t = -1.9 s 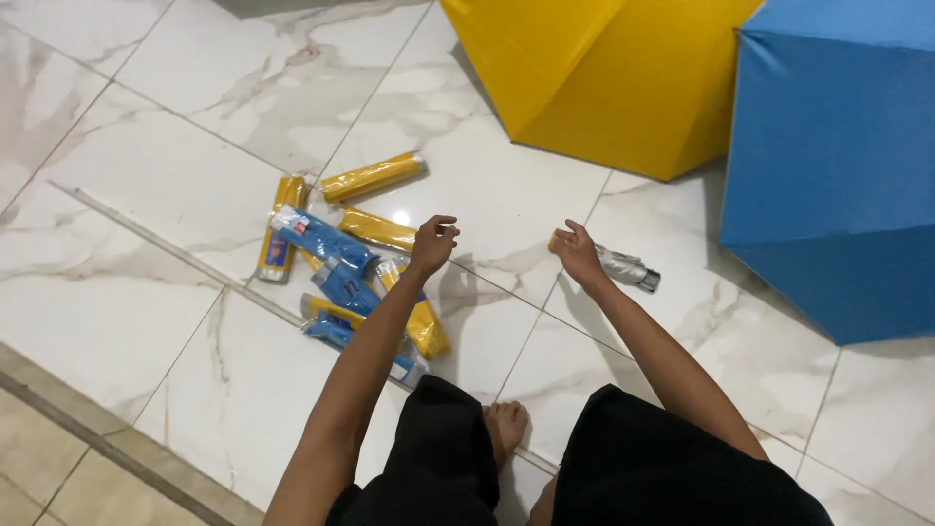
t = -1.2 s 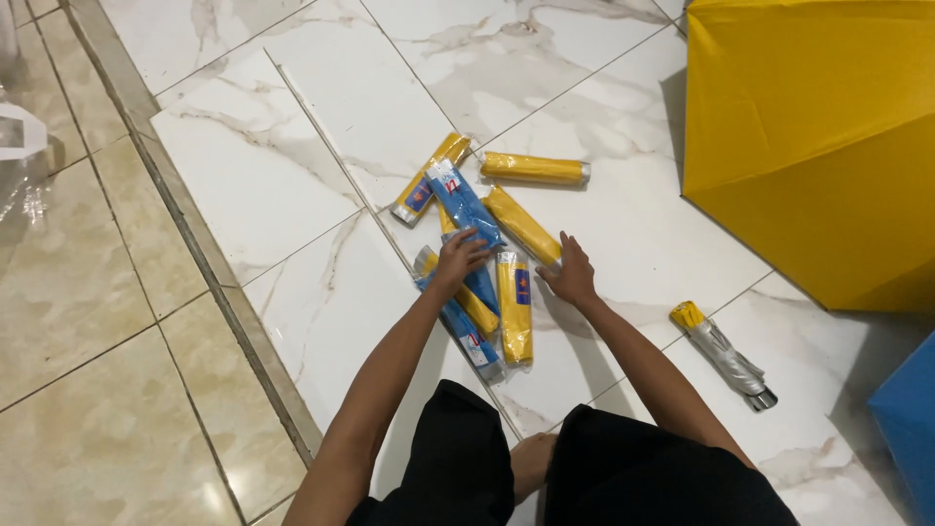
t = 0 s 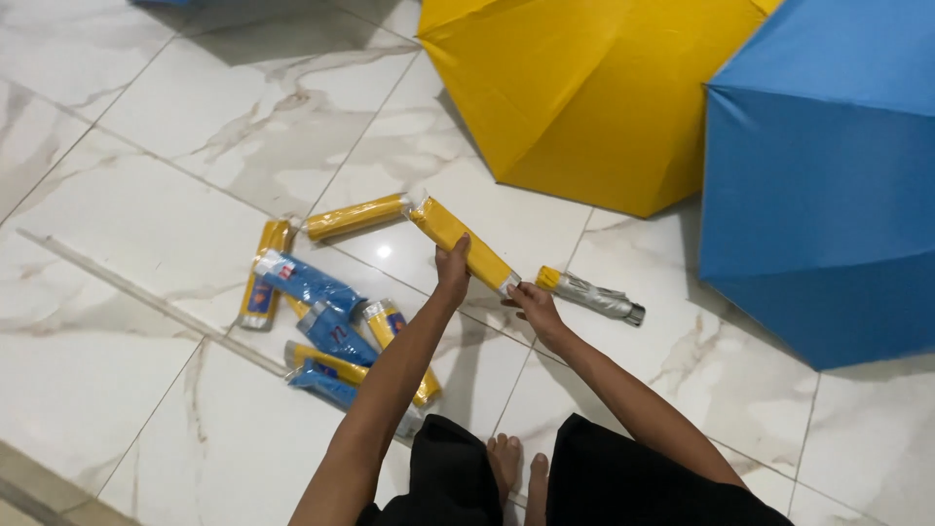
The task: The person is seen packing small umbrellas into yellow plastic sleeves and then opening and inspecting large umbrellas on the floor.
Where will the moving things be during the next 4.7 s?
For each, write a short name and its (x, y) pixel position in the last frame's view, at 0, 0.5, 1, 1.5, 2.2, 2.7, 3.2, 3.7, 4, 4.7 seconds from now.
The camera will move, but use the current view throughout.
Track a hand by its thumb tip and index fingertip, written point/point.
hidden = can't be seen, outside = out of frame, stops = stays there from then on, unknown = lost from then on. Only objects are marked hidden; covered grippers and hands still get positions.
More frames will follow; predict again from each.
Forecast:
yellow fabric umbrella sleeve with blue tag: (463, 244) (577, 262) (582, 282) (556, 276) (614, 262) (584, 256) (562, 237) (582, 244) (601, 252) (591, 258)
clear plastic wrapper: (459, 240) (589, 242) (557, 244) (550, 242) (511, 236) (606, 238) stops
left hand: (471, 228)/(456, 231) (553, 221)/(540, 227) (512, 218)/(499, 235) (528, 244)/(507, 247) (514, 265)/(460, 262) (565, 212)/(553, 220) (527, 203)/(534, 207) (560, 221)/(556, 222) (601, 250)/(585, 240) (590, 262)/(586, 252)
right hand: (506, 283)/(506, 287) (609, 300)/(599, 307) (621, 312)/(611, 313) (592, 306)/(585, 303) (645, 306)/(635, 302) (615, 292)/(610, 292) (590, 298)/(604, 291) (601, 285)/(613, 281) (605, 281)/(610, 272) (583, 292)/(595, 278)

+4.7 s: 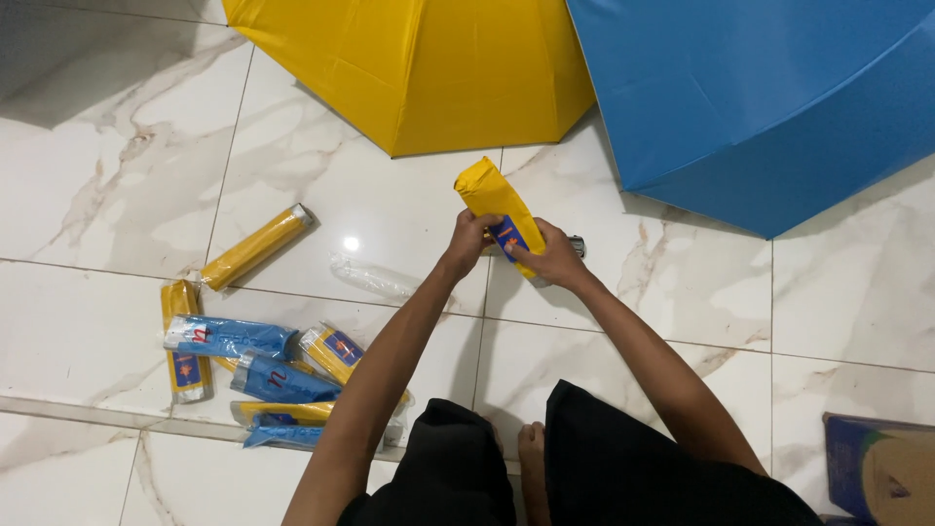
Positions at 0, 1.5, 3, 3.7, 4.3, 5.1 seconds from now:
yellow fabric umbrella sleeve with blue tag: (500, 213) (497, 258) (529, 250) (489, 219) (474, 204) (459, 189)
left hand: (507, 214)/(503, 203) (505, 212)/(513, 216) (501, 189)/(511, 198) (470, 168)/(473, 182) (463, 179)/(478, 188) (461, 189)/(469, 188)
right hand: (506, 250)/(516, 229) (512, 214)/(512, 209) (550, 179)/(539, 196) (516, 219)/(510, 224) (512, 229)/(512, 228) (496, 248)/(499, 243)

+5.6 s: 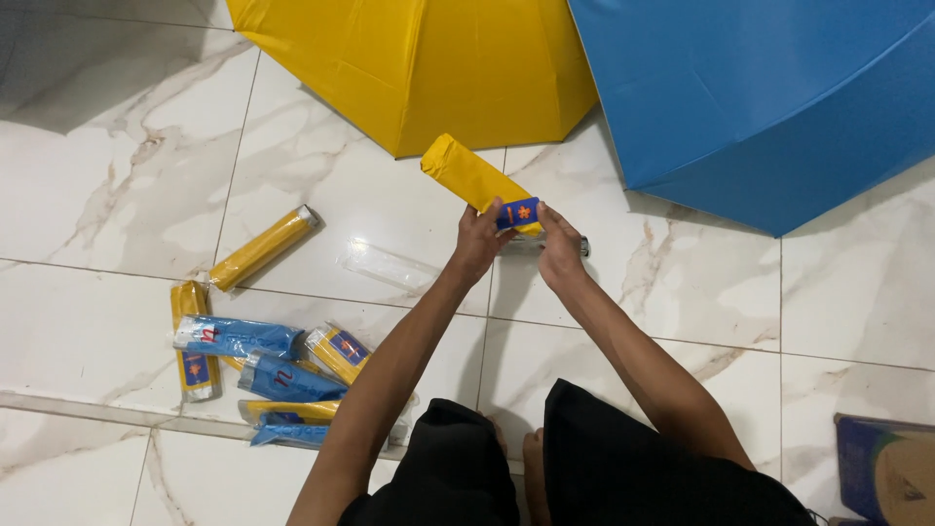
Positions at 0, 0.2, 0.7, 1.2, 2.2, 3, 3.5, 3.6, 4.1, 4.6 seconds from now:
yellow fabric umbrella sleeve with blue tag: (481, 183) (479, 174) (491, 187) (489, 197) (440, 211) (438, 184) (453, 181) (458, 182) (445, 184) (436, 177)
folded silver and yellow umbrella: (526, 245) (526, 245) (526, 245) (530, 247) (537, 250) (526, 255) (527, 280) (529, 282) (522, 276) (514, 259)
left hand: (500, 192)/(500, 190) (506, 198)/(494, 191) (515, 199)/(501, 193) (516, 195)/(517, 195) (445, 193)/(454, 198) (438, 181)/(461, 186) (472, 177)/(488, 193) (485, 180)/(481, 193) (465, 180)/(467, 196) (455, 171)/(461, 188)
right hand: (536, 200)/(533, 201) (522, 214)/(527, 216) (504, 218)/(506, 227) (504, 226)/(509, 228) (535, 266)/(545, 245) (525, 274)/(526, 234) (527, 257)/(512, 276) (522, 249)/(504, 266) (521, 276)/(512, 281) (523, 266)/(516, 268)

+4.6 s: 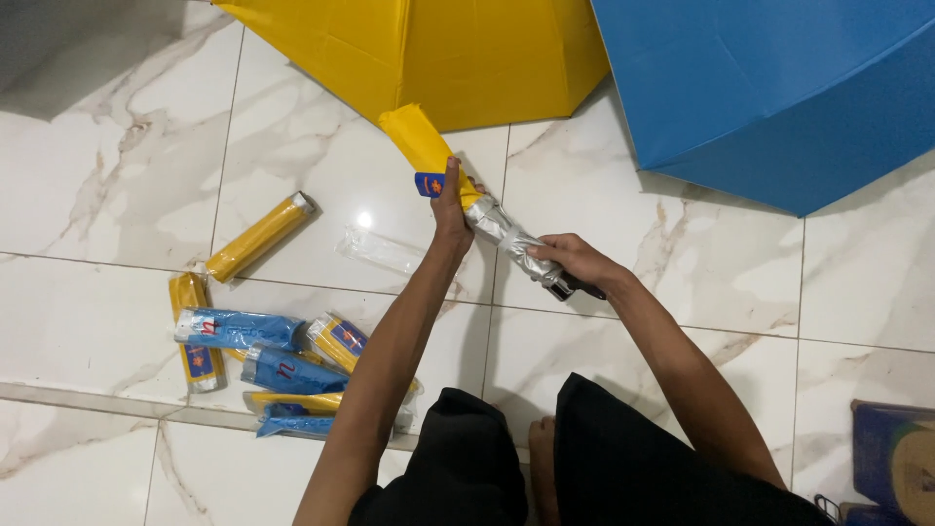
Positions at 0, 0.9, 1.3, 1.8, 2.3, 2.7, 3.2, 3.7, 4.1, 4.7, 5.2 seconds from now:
yellow fabric umbrella sleeve with blue tag: (434, 161) (405, 171) (408, 172) (415, 164) (413, 168) (421, 167) stops
folded silver and yellow umbrella: (519, 245) (512, 216) (511, 222) (512, 221) (515, 216) (520, 210) (513, 212) stops
left hand: (453, 154)/(462, 171) (422, 149)/(437, 171) (428, 150)/(442, 173) (465, 157)/(452, 169) (441, 145)/(455, 160) (477, 150)/(455, 164) (475, 160)/(462, 170) (478, 162)/(461, 169) stops
right hand: (528, 254)/(521, 254) (545, 243)/(551, 221) (545, 254)/(554, 230) (542, 249)/(545, 250) (545, 249)/(555, 220) (563, 227)/(564, 211) (538, 229)/(548, 233) (531, 241)/(542, 213) (537, 228)/(540, 238) (526, 251)/(550, 214) (524, 244)/(547, 213)

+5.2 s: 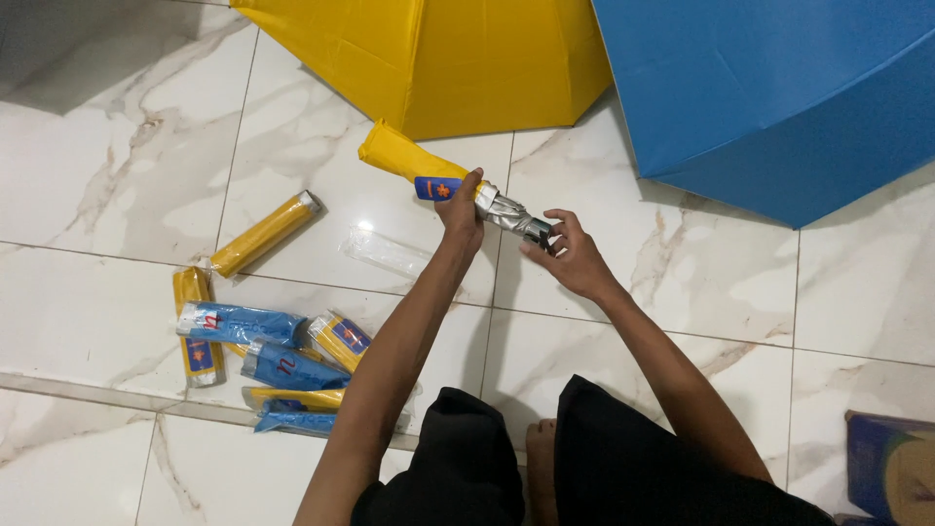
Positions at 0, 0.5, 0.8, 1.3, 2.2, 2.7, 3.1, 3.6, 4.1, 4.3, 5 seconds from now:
yellow fabric umbrella sleeve with blue tag: (428, 167) (436, 168) (446, 170) (448, 169) (445, 169) (447, 171) (448, 171) (451, 170) (461, 171) stops
left hand: (486, 169)/(465, 175) (494, 171)/(475, 176) (506, 174)/(485, 177) (508, 173)/(486, 177) (504, 171)/(486, 176) (506, 172)/(486, 177) (506, 174)/(486, 180) (509, 172)/(490, 180) (516, 178)/(500, 186) stops
right hand: (527, 247)/(549, 217) (524, 255)/(549, 215) (538, 219)/(540, 252) (540, 221)/(534, 232) (527, 251)/(531, 219) (519, 246)/(527, 218) (505, 253)/(533, 215) (511, 244)/(532, 217) (515, 231)/(526, 224) (519, 230)/(527, 227) (521, 242)/(531, 219)

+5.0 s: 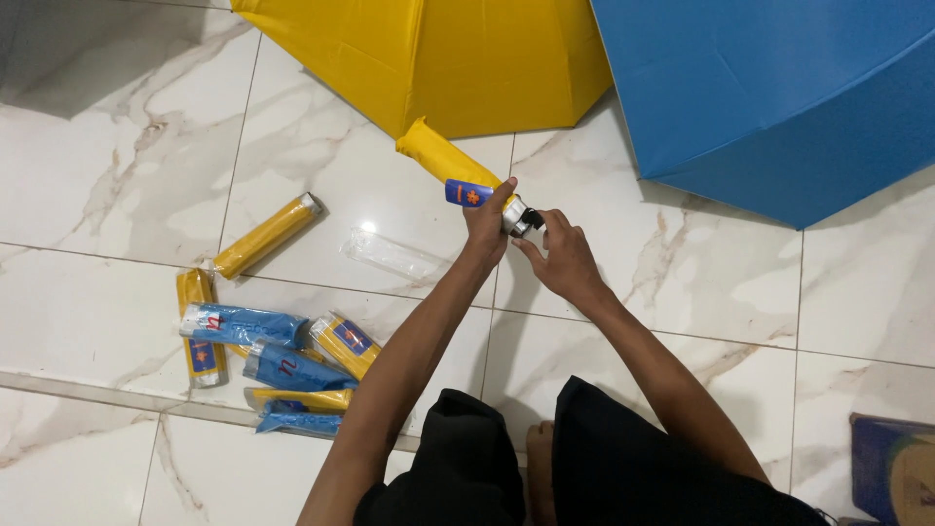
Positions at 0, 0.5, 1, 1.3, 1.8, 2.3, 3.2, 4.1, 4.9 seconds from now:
yellow fabric umbrella sleeve with blue tag: (460, 174) (469, 177) (483, 180) (487, 185) (473, 204) (481, 197) (479, 202) (514, 215) (518, 220)
folded silver and yellow umbrella: (522, 222) (525, 221) (524, 233) (528, 234) (522, 249) (527, 247) (526, 250) (542, 286) (530, 296)
left hand: (520, 178)/(501, 185) (524, 181)/(510, 188) (520, 179)/(518, 189) (525, 177)/(514, 189) (499, 177)/(486, 205) (480, 179)/(488, 194) (481, 180)/(493, 194) (515, 192)/(521, 207) (520, 197)/(529, 206)
right hand: (521, 243)/(531, 220) (512, 231)/(538, 211) (519, 241)/(515, 212) (522, 238)/(518, 217) (513, 254)/(509, 228) (519, 250)/(507, 231) (521, 253)/(516, 246) (507, 233)/(511, 241) (497, 238)/(504, 234)

